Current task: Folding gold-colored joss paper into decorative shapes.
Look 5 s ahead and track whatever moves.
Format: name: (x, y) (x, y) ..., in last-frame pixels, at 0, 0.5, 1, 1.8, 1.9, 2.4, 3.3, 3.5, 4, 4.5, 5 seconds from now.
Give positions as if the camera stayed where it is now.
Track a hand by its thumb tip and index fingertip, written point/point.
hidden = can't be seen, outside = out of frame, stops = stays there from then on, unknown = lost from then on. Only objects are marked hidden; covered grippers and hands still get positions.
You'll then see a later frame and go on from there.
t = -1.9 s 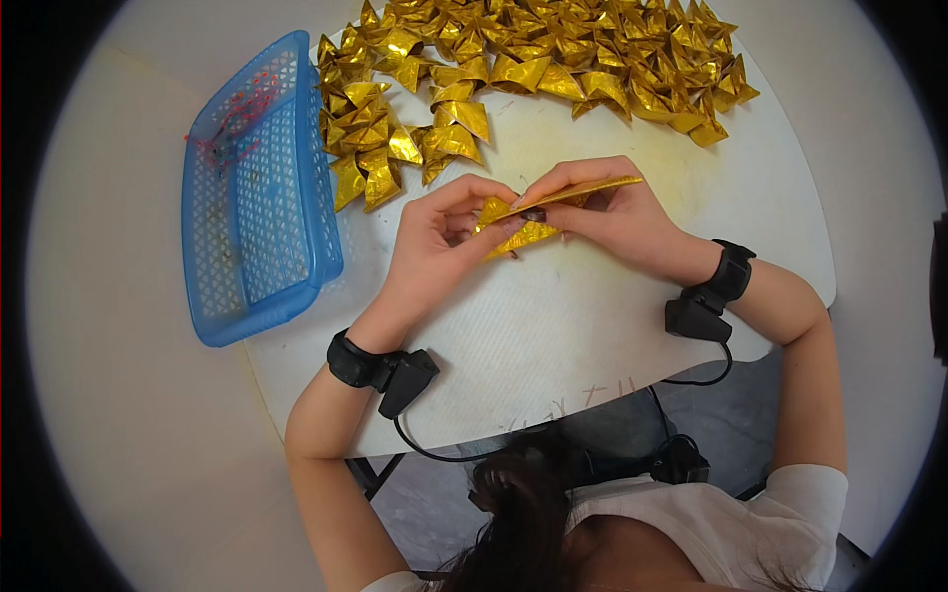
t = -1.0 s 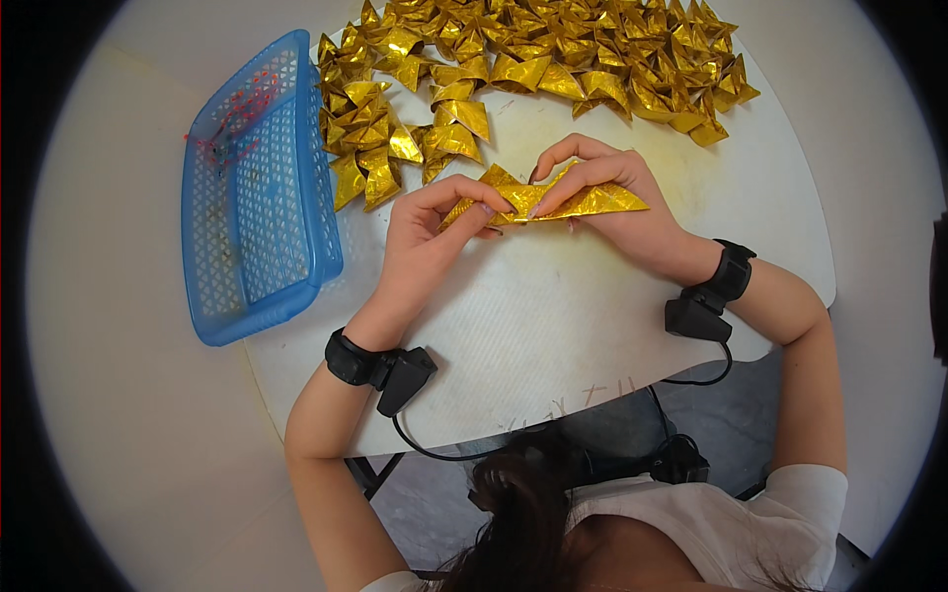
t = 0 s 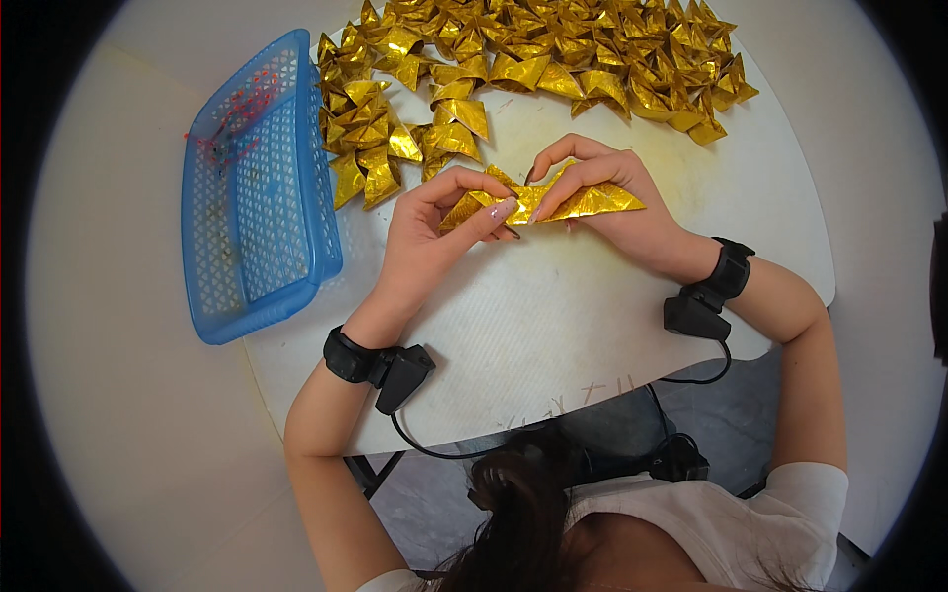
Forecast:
gold joss paper piece: (536, 201) (529, 198) (534, 205) (528, 199) (531, 197) (536, 214) (523, 196) (511, 189) (506, 188) (506, 193) (511, 196)
left hand: (505, 208)/(508, 197) (505, 208)/(505, 191) (510, 215)/(513, 204) (503, 208)/(509, 204) (504, 204)/(510, 201) (516, 223)/(522, 219) (499, 195)/(500, 185) (487, 189)/(487, 172) (485, 180)/(481, 148) (475, 174)/(483, 155) (482, 176)/(482, 168)
right hand: (557, 221)/(545, 220) (558, 215)/(539, 213) (564, 217)/(541, 218) (563, 213)/(537, 208) (565, 211)/(539, 206) (564, 225)/(545, 226) (556, 254)/(522, 186) (559, 194)/(515, 169) (559, 197)/(523, 175) (560, 206)/(525, 164) (561, 211)/(536, 191)

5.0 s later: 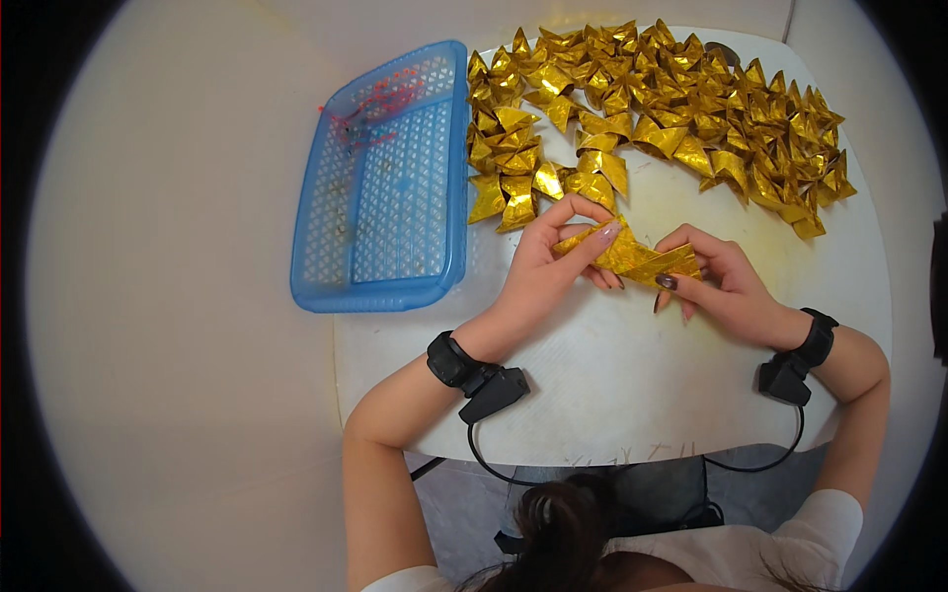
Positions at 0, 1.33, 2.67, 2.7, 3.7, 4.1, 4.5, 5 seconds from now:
gold joss paper piece: (633, 256) (613, 256) (612, 251) (612, 251) (630, 262) (617, 284) stops
left hand: (613, 233)/(612, 224) (627, 272)/(623, 244) (617, 263)/(610, 221) (614, 261)/(607, 215) (623, 276)/(600, 180) (611, 251)/(598, 179) (618, 258)/(591, 167) (627, 259)/(621, 195)
right hand: (672, 280)/(654, 257) (644, 299)/(632, 283) (656, 281)/(644, 280) (655, 283)/(644, 281) (668, 305)/(644, 297) (657, 306)/(647, 306) (654, 310)/(645, 309) (660, 282)/(663, 308)

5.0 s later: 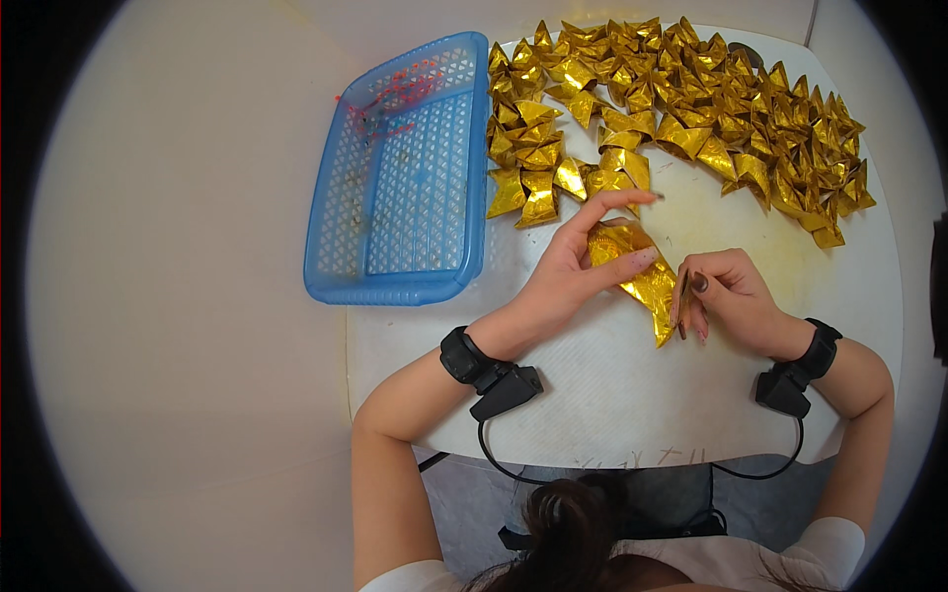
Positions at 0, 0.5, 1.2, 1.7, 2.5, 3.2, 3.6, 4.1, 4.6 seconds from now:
left hand: (651, 260)/(646, 193) (645, 260)/(645, 237) (646, 258)/(649, 243) (643, 252)/(647, 255) (618, 226)/(644, 273) (628, 240)/(649, 221) (629, 245)/(648, 217) (650, 272)/(655, 223) (653, 291)/(659, 255)
right hand: (683, 285)/(684, 311) (678, 286)/(672, 293) (681, 295)/(664, 293) (683, 292)/(660, 284) (685, 292)/(667, 279) (685, 293)/(659, 286) (682, 292)/(659, 285) (681, 295)/(663, 287) (681, 287)/(666, 274)

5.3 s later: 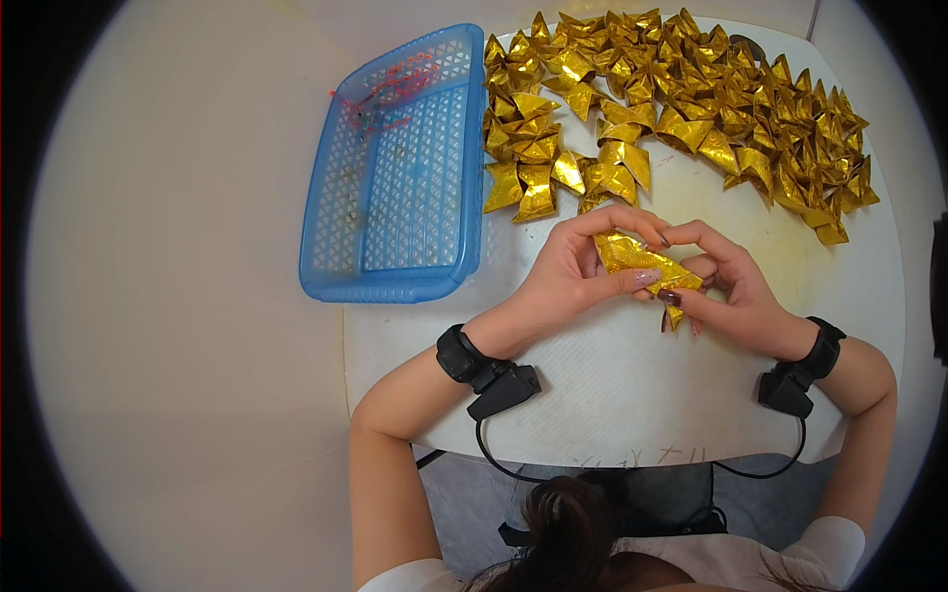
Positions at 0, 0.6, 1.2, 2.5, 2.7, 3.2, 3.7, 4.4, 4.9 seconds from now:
gold joss paper piece: (650, 269) (652, 271) (652, 274) (642, 257) (642, 259) (643, 255) (649, 265) (664, 256) (662, 233)
left hand: (655, 277)/(660, 241) (658, 284)/(661, 245) (654, 286)/(656, 269) (620, 221)/(645, 219) (631, 235)/(647, 242) (643, 261)/(648, 257) (634, 241)/(664, 254) (645, 255)/(650, 263) (644, 251)/(645, 255)
right hand: (679, 298)/(659, 242) (677, 299)/(662, 247) (675, 301)/(660, 272) (680, 274)/(674, 256) (680, 277)/(676, 267) (682, 285)/(675, 274) (684, 288)/(676, 275) (687, 273)/(673, 259) (681, 280)/(667, 263)

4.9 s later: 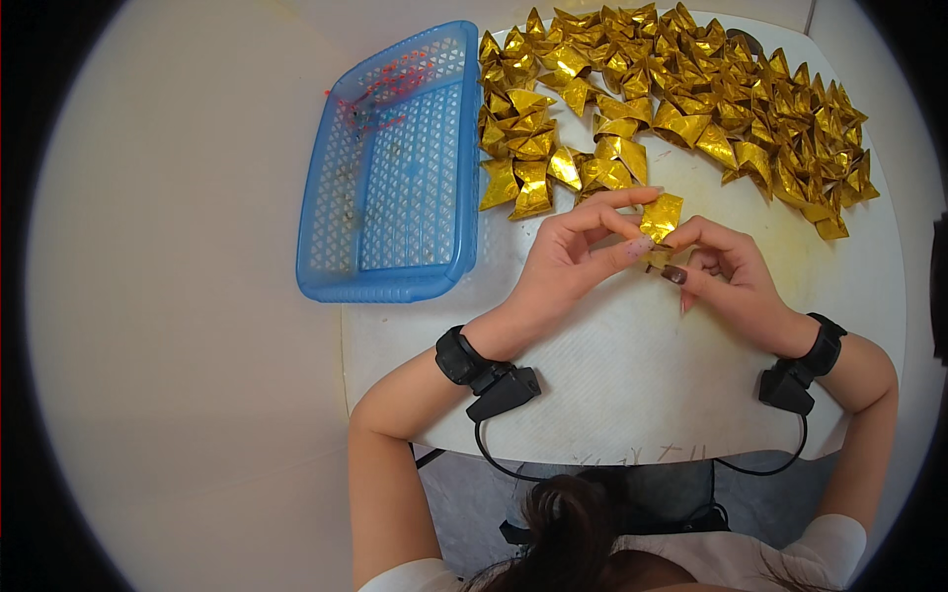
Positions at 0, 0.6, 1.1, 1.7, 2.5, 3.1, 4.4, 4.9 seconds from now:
gold joss paper piece: (661, 229) (659, 233) (661, 254) (658, 256) stops
left hand: (642, 248)/(643, 251) (640, 252)/(645, 215) (648, 266)/(658, 226) (650, 273)/(667, 219) (641, 268)/(665, 216) (637, 269)/(663, 222) (648, 265)/(665, 220) (657, 282)/(665, 229)
right hand: (680, 276)/(665, 260) (683, 260)/(680, 256) (686, 257)/(686, 271) (685, 258)/(680, 252) (680, 268)/(665, 259) (675, 277)/(673, 258) (680, 276)/(682, 237) (684, 272)/(662, 247)

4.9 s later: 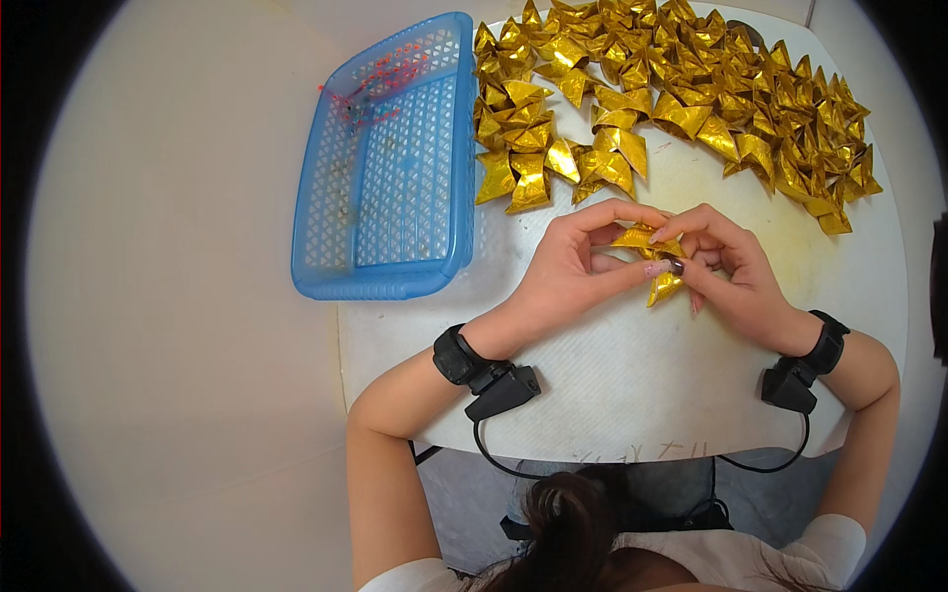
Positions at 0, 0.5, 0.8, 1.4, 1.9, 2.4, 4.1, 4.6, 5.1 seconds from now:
right hand: (684, 267)/(662, 240) (685, 263)/(663, 240) (678, 277)/(663, 243) (672, 284)/(658, 237) (677, 281)/(662, 238) (682, 279)/(661, 243) (687, 268)/(663, 234) stops

